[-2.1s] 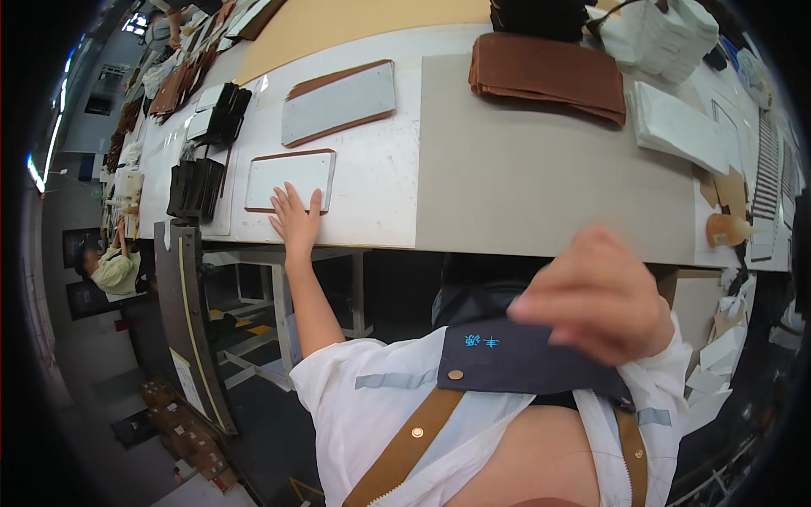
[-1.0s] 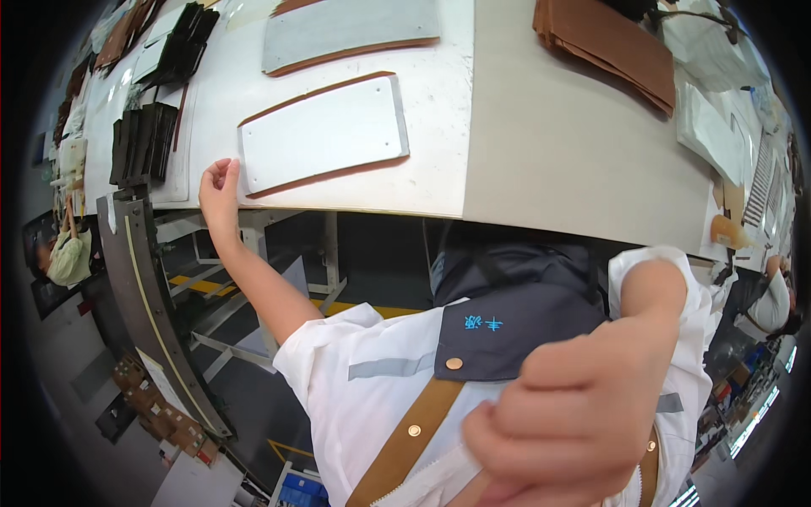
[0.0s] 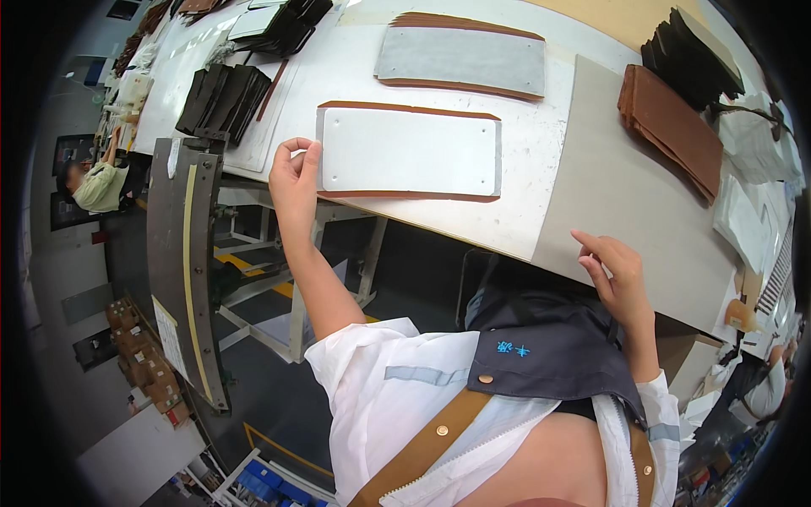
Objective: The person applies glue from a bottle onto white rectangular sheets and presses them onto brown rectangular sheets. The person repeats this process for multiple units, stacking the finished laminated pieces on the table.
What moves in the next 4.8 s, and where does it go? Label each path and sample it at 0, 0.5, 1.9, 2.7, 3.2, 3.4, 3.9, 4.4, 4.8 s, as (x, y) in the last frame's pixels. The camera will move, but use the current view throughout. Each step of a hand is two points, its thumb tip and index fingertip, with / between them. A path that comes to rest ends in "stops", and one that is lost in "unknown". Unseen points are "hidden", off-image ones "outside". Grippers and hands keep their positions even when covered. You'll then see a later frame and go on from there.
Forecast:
brown leather panel with gray backing: (460, 60) (460, 60) (464, 58) (610, 243) (643, 242) (637, 235) stops
white rectangular sheet with corner holes: hidden hidden hidden (667, 451) (667, 451) (667, 451) (667, 451) (670, 448) (741, 359)
left hand: (316, 142)/(313, 147) (327, 149)/(307, 130) (533, 100)/(525, 74) (634, 269)/(641, 257) (602, 253)/(625, 223) (602, 243)/(624, 214) (621, 227)/(632, 206) (646, 247)/(658, 240) (689, 327)/(701, 305)
right hand: (580, 259)/(576, 233) (578, 260)/(578, 235) (604, 257)/(608, 238) (652, 241)/(645, 249) (695, 281)/(696, 278) (707, 338)/(711, 338) (663, 436)/(656, 450) (665, 450)/(659, 452) (716, 413)/(724, 398)

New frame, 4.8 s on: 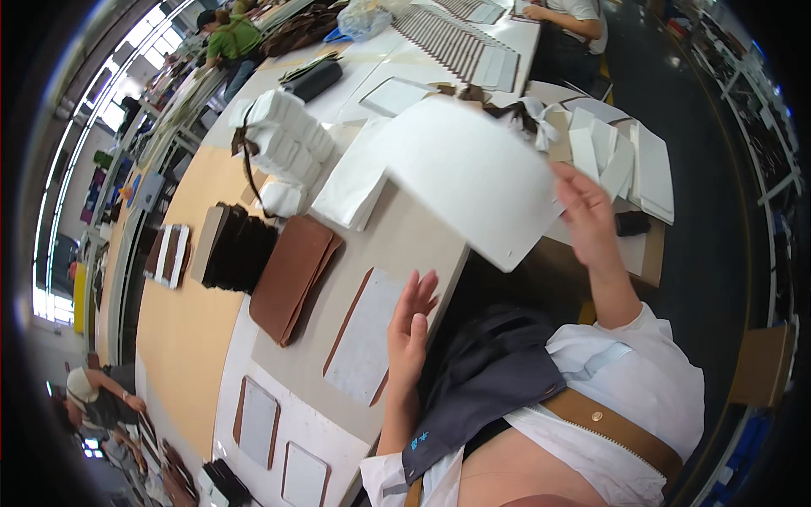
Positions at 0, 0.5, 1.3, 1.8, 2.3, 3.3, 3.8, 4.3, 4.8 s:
white rectangular sheet with corner holes: (471, 180) (438, 268) (424, 260) (425, 259) (418, 252) stops
amber glue squeeze bottle: (460, 140) (460, 140) (460, 140) (460, 141) (479, 120) (452, 139) stops
left hand: (423, 310)/(413, 276) (432, 312)/(409, 296) (426, 298)/(419, 283) (425, 298)/(421, 284) (418, 290)/(414, 276) unknown
right hand: (560, 184)/(541, 170) (494, 267)/(482, 248) (413, 241)/(403, 197) (477, 143)/(446, 156) (494, 115)/(486, 107) (454, 129)/(459, 118) stops

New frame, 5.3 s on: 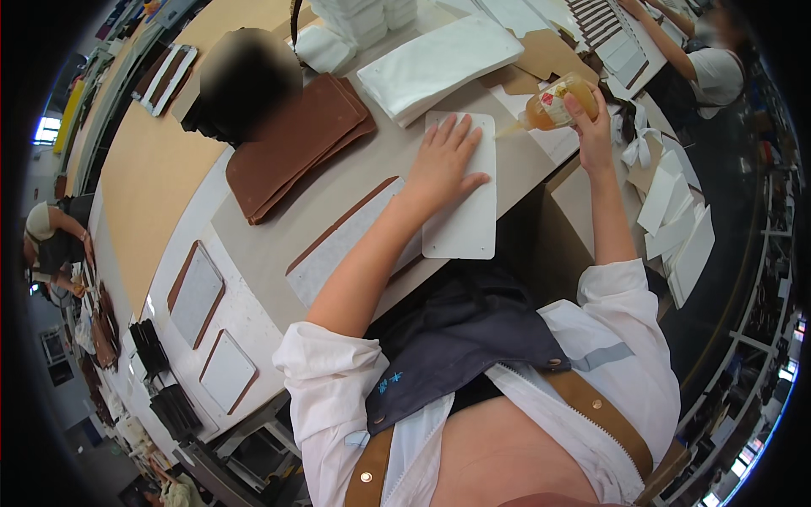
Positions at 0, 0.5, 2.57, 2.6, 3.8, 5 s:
white rectangular sheet with corner holes: (460, 188) (460, 188) (460, 188) (460, 188) (460, 188) (402, 179)
amber glue squeeze bottle: (559, 104) (564, 146) (494, 94) (494, 95) (533, 190) (615, 160)
left hand: (483, 178)/(478, 129) (481, 174)/(477, 130) (438, 222)/(441, 198) (433, 221)/(437, 199) (376, 213)/(380, 198) (341, 157)/(336, 152)
right hand: (569, 97)/(572, 82) (574, 139)/(575, 119) (501, 85)/(516, 73) (502, 87)/(515, 75) (560, 173)/(531, 166) (637, 162)/(619, 142)

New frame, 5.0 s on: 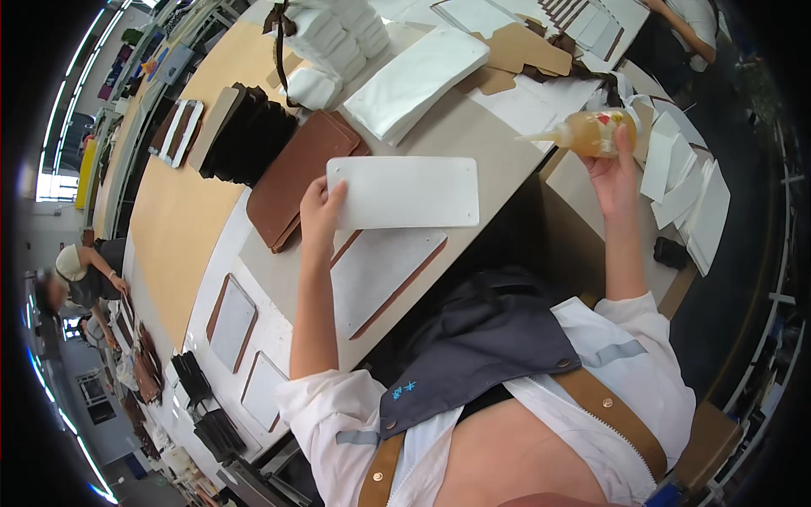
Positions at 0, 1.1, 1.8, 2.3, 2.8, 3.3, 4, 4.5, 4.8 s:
white rectangular sheet with corner holes: (403, 193) (401, 201) (404, 200) (417, 203) (415, 202) (414, 204) (417, 204) (415, 200) (388, 193)
amber glue squeeze bottle: (597, 133) (514, 119) (536, 133) (392, 142) (379, 146) (375, 168) (419, 168) (555, 70) (561, 87)
left hand: (344, 182)/(340, 178) (340, 209)/(335, 206) (344, 208)/(338, 204) (319, 211)/(355, 203) (320, 208)/(358, 199) (318, 208)/(358, 198) (319, 208)/(358, 199) (368, 211)/(360, 197) (338, 218)/(328, 202)
right hand: (622, 130)/(601, 115) (516, 114)/(523, 90) (558, 116)/(536, 111) (399, 126)/(409, 115) (382, 133)/(399, 116) (379, 156)/(392, 133) (445, 141)/(431, 139) (566, 77)/(532, 74) (565, 96)/(531, 92)

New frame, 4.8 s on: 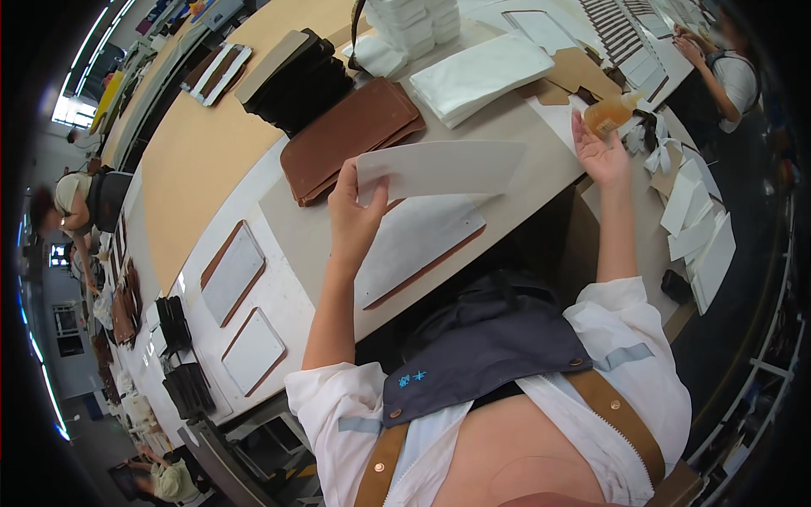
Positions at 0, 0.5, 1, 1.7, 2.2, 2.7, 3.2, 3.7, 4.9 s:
white rectangular sheet with corner holes: (441, 169) (416, 214) (398, 205) (399, 197) (414, 231) (409, 243) stops
left hand: (386, 180)/(380, 162) (391, 231)/(361, 225) (367, 241)/(331, 236) (301, 226)/(309, 207) (350, 274)/(341, 254) (361, 287)/(330, 265) (360, 288)/(338, 267) (362, 290)/(351, 271) (362, 289)/(351, 272)
right hand: (609, 123)/(579, 112) (506, 142)/(482, 180) (471, 174)/(454, 194) (473, 160)/(457, 161) (467, 204)/(457, 194) (463, 211)/(460, 203) (459, 204)/(464, 172) (461, 206)/(459, 182) (459, 209)/(459, 187)

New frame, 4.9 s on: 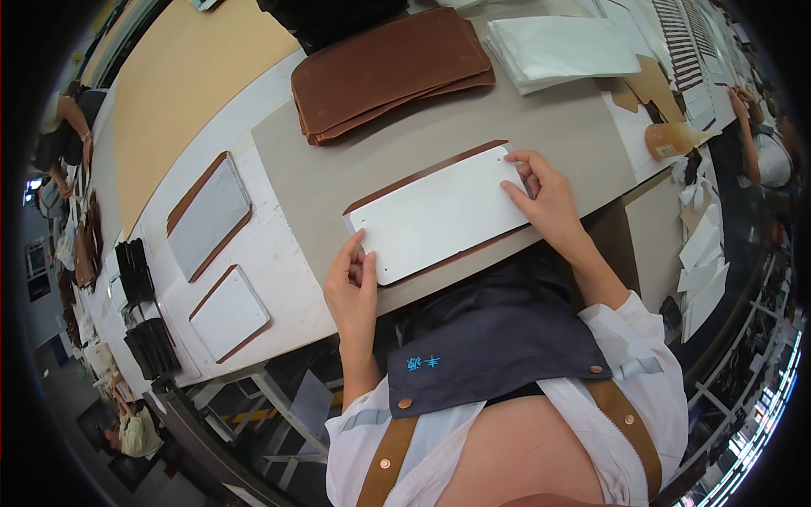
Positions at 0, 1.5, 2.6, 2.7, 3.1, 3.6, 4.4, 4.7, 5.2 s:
right hand: (506, 187)/(511, 162) (507, 183)/(511, 160) (507, 185)/(511, 160) (507, 184)/(511, 160) (507, 183)/(510, 160) (524, 182)/(524, 158) (532, 217)/(529, 184) (532, 210)/(528, 180) (531, 207)/(527, 177)

